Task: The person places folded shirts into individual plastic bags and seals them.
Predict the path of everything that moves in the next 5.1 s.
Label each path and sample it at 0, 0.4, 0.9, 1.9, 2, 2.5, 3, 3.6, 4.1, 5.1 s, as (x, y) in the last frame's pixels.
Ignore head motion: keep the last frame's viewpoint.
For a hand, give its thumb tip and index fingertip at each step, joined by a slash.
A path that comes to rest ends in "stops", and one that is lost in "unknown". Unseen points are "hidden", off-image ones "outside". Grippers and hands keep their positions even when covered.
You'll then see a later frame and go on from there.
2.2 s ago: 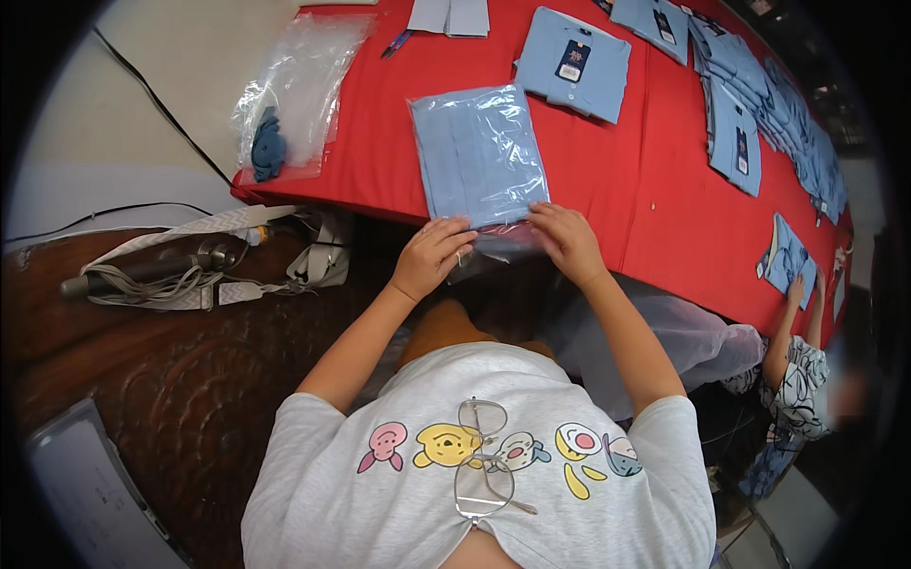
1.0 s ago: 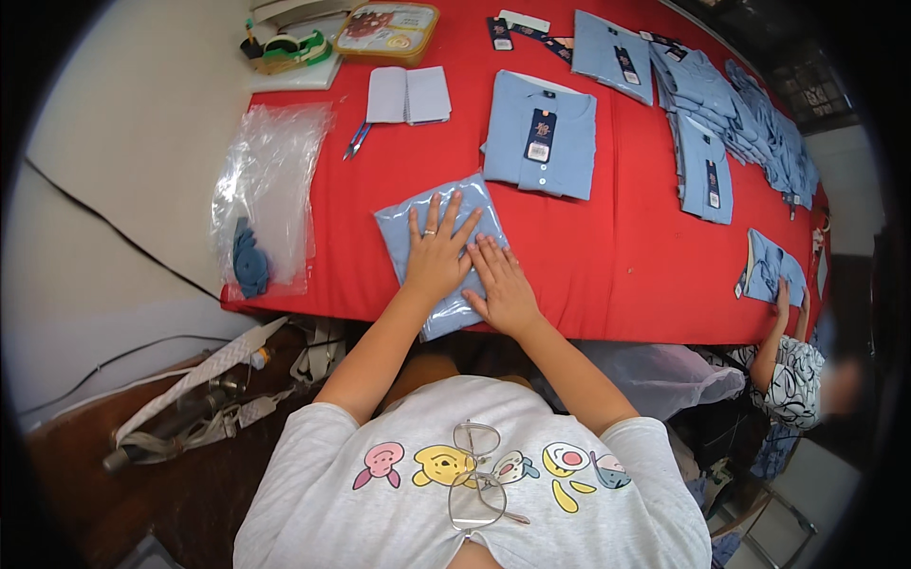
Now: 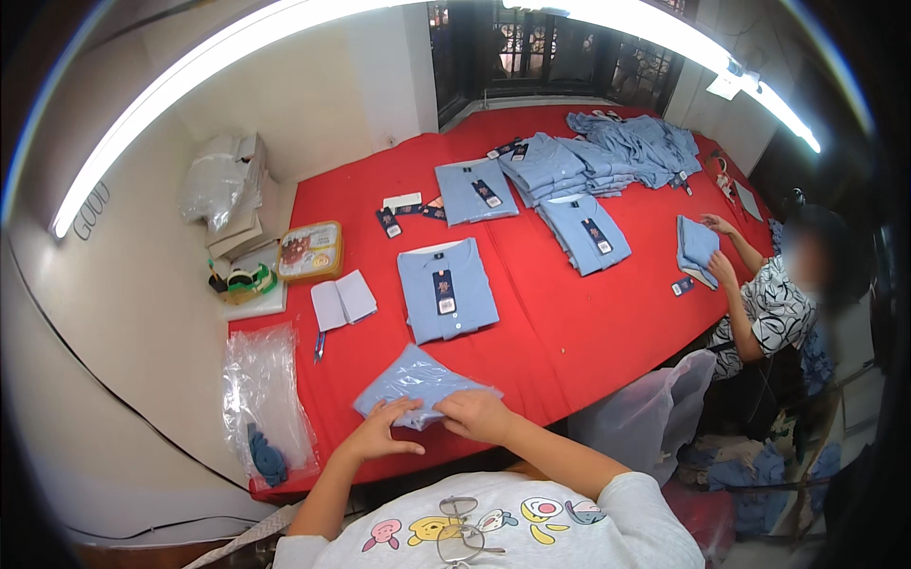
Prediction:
folded blue shirt in clear plastic bag: (421, 387) (482, 280) (486, 179) (472, 189) stops
folded blue shirt with tag: (446, 290) (446, 290) (446, 290) (446, 290) (446, 290) (446, 290) (446, 290) (446, 290) (445, 304) (459, 395)
clear plastic bag: hidden hidden hidden (270, 394) (260, 391) (275, 387) (308, 314) (565, 367) (513, 378) (492, 485)
left hand: (420, 438)/(420, 403) (449, 293)/(445, 286) (441, 219)/(428, 219) (246, 408)/(249, 411) (242, 398)/(248, 400) (281, 396)/(260, 380) (353, 354)/(351, 342) (407, 331)/(403, 328) (422, 337)/(412, 343) (466, 436)/(476, 413)
right hand: (446, 425)/(437, 411) (525, 286)/(555, 249) (510, 177)/(519, 164) (496, 320)/(488, 320) (467, 333)/(460, 332) (396, 402)/(392, 397) (399, 381)/(397, 345) (544, 326)/(553, 322) (483, 327)/(497, 334) (474, 444)/(476, 434)

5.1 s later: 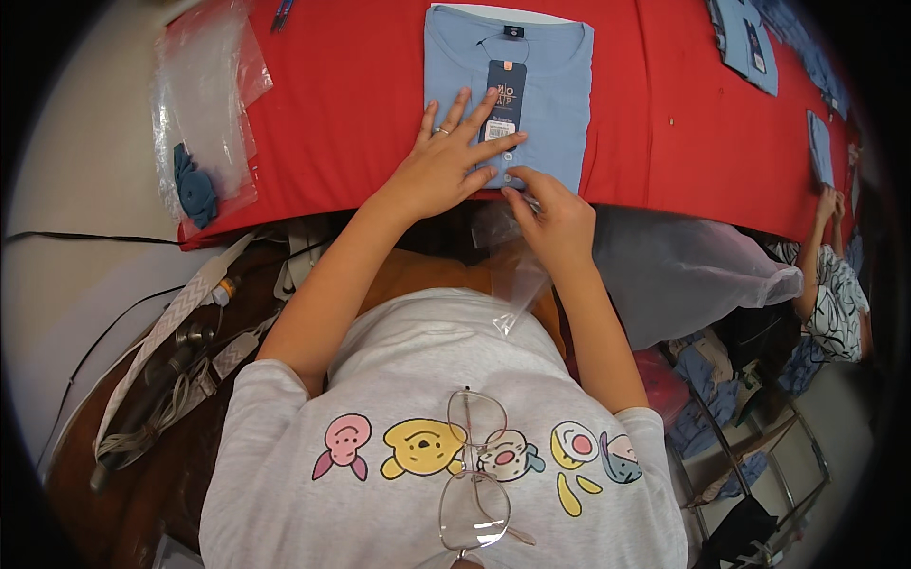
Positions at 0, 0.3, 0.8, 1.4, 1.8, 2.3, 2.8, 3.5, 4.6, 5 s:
folded blue shirt with tag: (508, 102) (509, 102) (508, 101) (505, 120) (512, 123) stops
clear plastic bag: (512, 263) (504, 255) (598, 271) (616, 262) (575, 171) (484, 194) (504, 203) (477, 233) (480, 226) (593, 232)
left hand: (495, 169)/(522, 140) (494, 171)/(523, 143) (496, 107)/(511, 72) (561, 101)/(543, 32) (473, 131)/(523, 153) (481, 180)/(497, 142) (439, 225)/(459, 190) (474, 221)/(499, 201) (404, 196)/(381, 141) (589, 257)/(643, 231)
right hand: (507, 186)/(515, 173) (509, 179)/(516, 174) (655, 236)/(648, 235) (659, 261)/(663, 226) (666, 173)/(665, 137) (559, 164)/(565, 154) (622, 149)/(614, 194) (522, 165)/(524, 167) (619, 199)/(606, 204) (684, 249)/(680, 258)

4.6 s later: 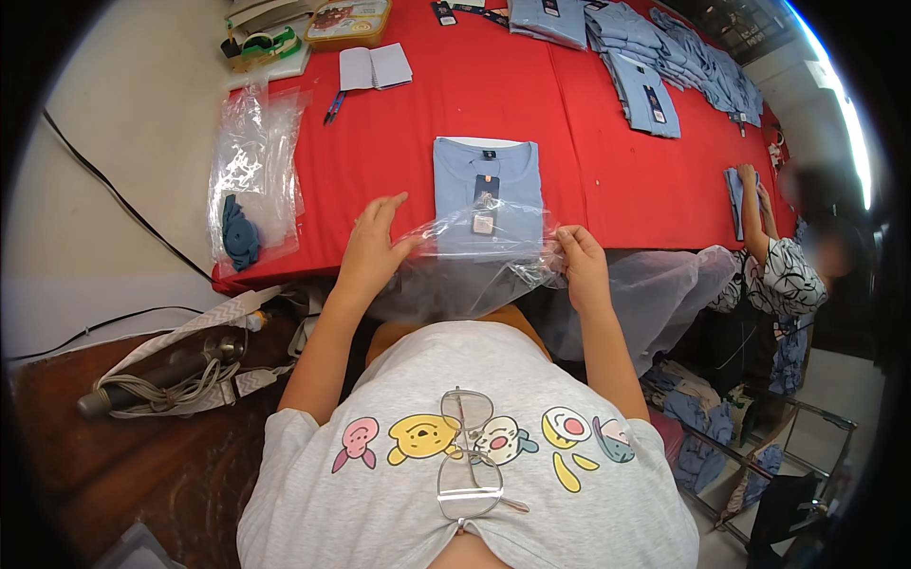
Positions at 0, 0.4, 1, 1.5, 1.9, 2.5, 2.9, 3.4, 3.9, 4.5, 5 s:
folded blue shirt with tag: (488, 198) (488, 198) (488, 198) (488, 198) (488, 198) (481, 203) (489, 219) stops
clear plastic bag: (473, 260) (545, 239) (569, 283) (503, 308) (491, 304) (486, 281) (509, 296) (518, 307) (494, 294) (489, 291) (486, 273)
left hand: (421, 240)/(406, 204) (547, 259)/(574, 227) (543, 307)/(544, 302) (488, 322)/(483, 313) (467, 323)/(460, 329) (488, 176)/(487, 150) (514, 211)/(517, 171) (488, 309)/(482, 310) (453, 290)/(452, 290) (429, 237)/(425, 237) (437, 216)/(431, 206)
right hand: (562, 230)/(555, 236) (608, 237)/(608, 246) (620, 301)/(618, 287) (516, 304)/(510, 300) (520, 300)/(518, 305) (531, 288)/(534, 287) (546, 299)/(547, 297) (549, 284)/(546, 284) (533, 247)/(533, 244) (528, 244)/(531, 239) (534, 239)/(536, 236)

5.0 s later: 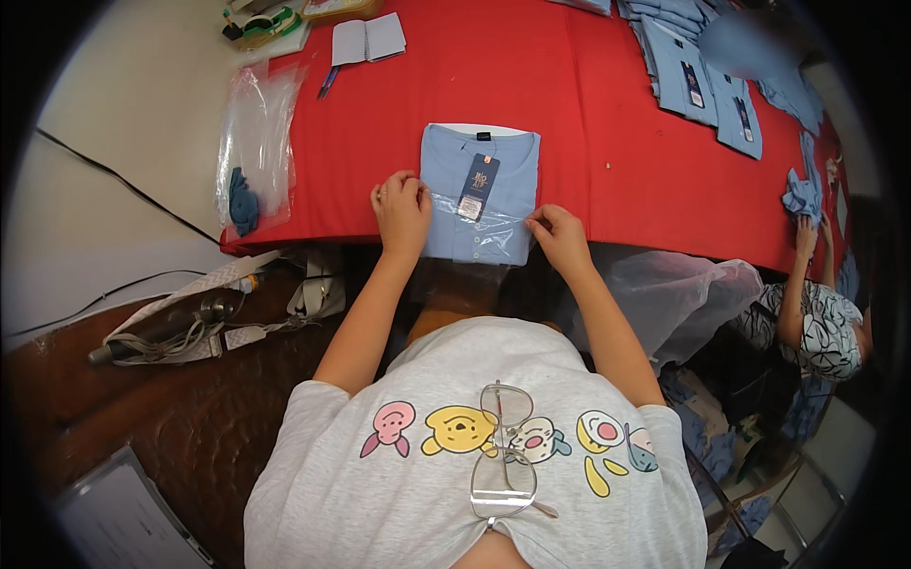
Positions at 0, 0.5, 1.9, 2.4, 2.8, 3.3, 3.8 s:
clear plastic bag: (470, 256) (479, 257) (476, 241) (473, 240) (474, 234) (476, 228) (471, 224)
left hand: (424, 192)/(417, 182) (490, 163)/(484, 161) (446, 206)/(442, 198) (449, 222)/(454, 217) (445, 189)/(448, 181) (451, 188)/(446, 189) (453, 162)/(448, 163)
right hand: (529, 224)/(533, 221) (538, 234)/(536, 228) (481, 200)/(495, 175) (485, 202)/(492, 175) (500, 210)/(507, 201) (477, 141)/(479, 136) (477, 157)/(475, 151)

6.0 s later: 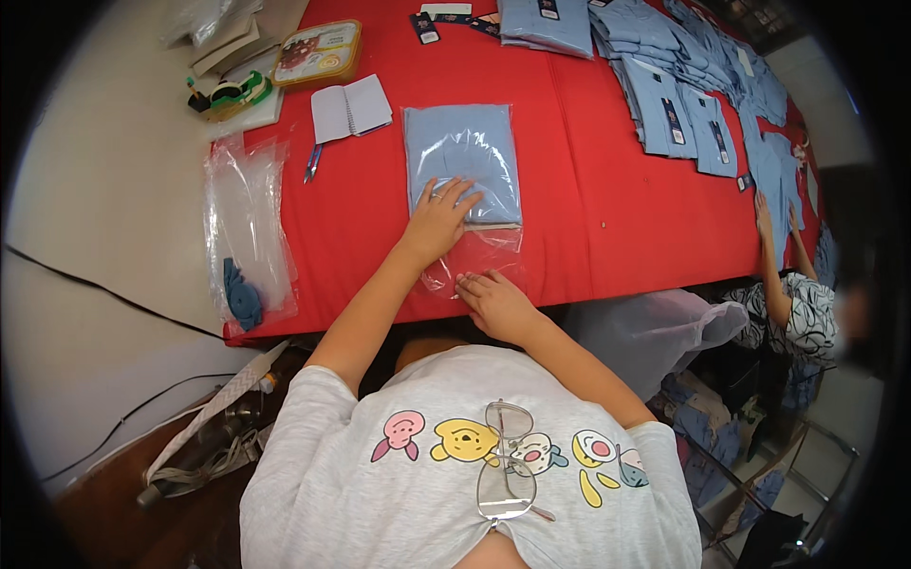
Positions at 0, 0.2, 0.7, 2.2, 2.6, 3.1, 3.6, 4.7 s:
folded blue shirt with tag: (463, 165) (464, 175) (467, 176) (447, 212) (449, 211) (450, 206) (451, 194) (472, 219)
clear plastic bag: (465, 196) (466, 199) (466, 202) (447, 212) (449, 211) (450, 206) (451, 194) (472, 219)
left hand: (460, 228)/(482, 196) (483, 194)/(493, 158) (498, 203)/(506, 158) (421, 241)/(415, 219) (457, 240)/(468, 205) (463, 239)/(467, 203) (476, 210)/(482, 172) (421, 185)/(405, 167)
right hand: (473, 312)/(458, 288) (470, 308)/(456, 290) (541, 293)/(530, 267) (517, 229)/(522, 231) (468, 253)/(467, 221) (492, 255)/(508, 221) (471, 226)/(483, 186) (467, 282)/(467, 237)

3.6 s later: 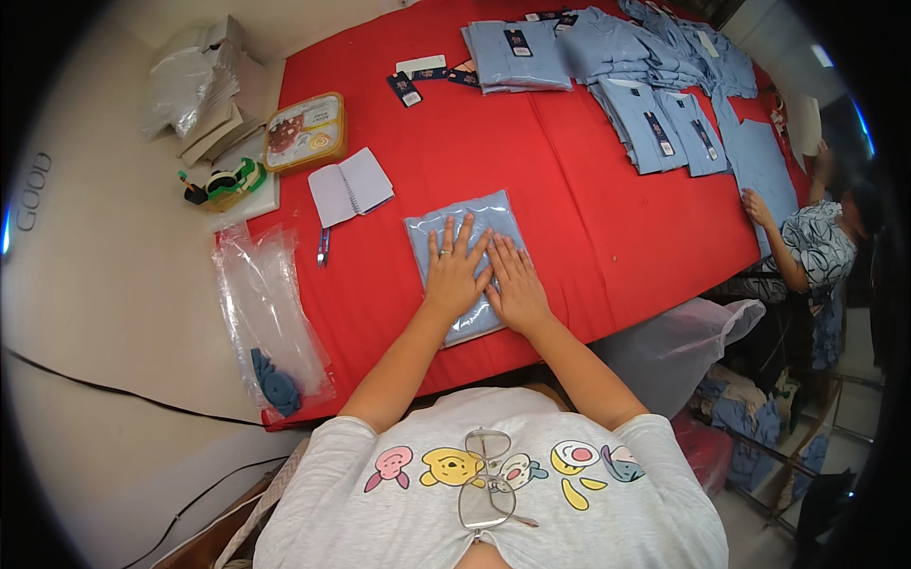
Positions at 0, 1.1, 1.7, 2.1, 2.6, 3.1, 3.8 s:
folded blue shirt with tag: (468, 267) (472, 271) (550, 203) (513, 58) stops
clear plastic bag: (468, 267) (472, 271) (550, 203) (513, 58) stops
clear plastic bag: hidden hidden hidden hidden hidden (272, 302) (307, 298)
left hand: (491, 268)/(490, 230) (432, 252)/(413, 236) (523, 230)/(537, 194) (551, 167)/(560, 139) (357, 312)/(344, 299) (282, 326)/(279, 334) (288, 341)/(285, 314)
right hand: (489, 285)/(493, 244) (493, 338)/(486, 296) (605, 162)/(550, 187) (549, 57)/(541, 50) (558, 82)/(563, 62) (533, 198)/(527, 197) (319, 298)/(317, 292)

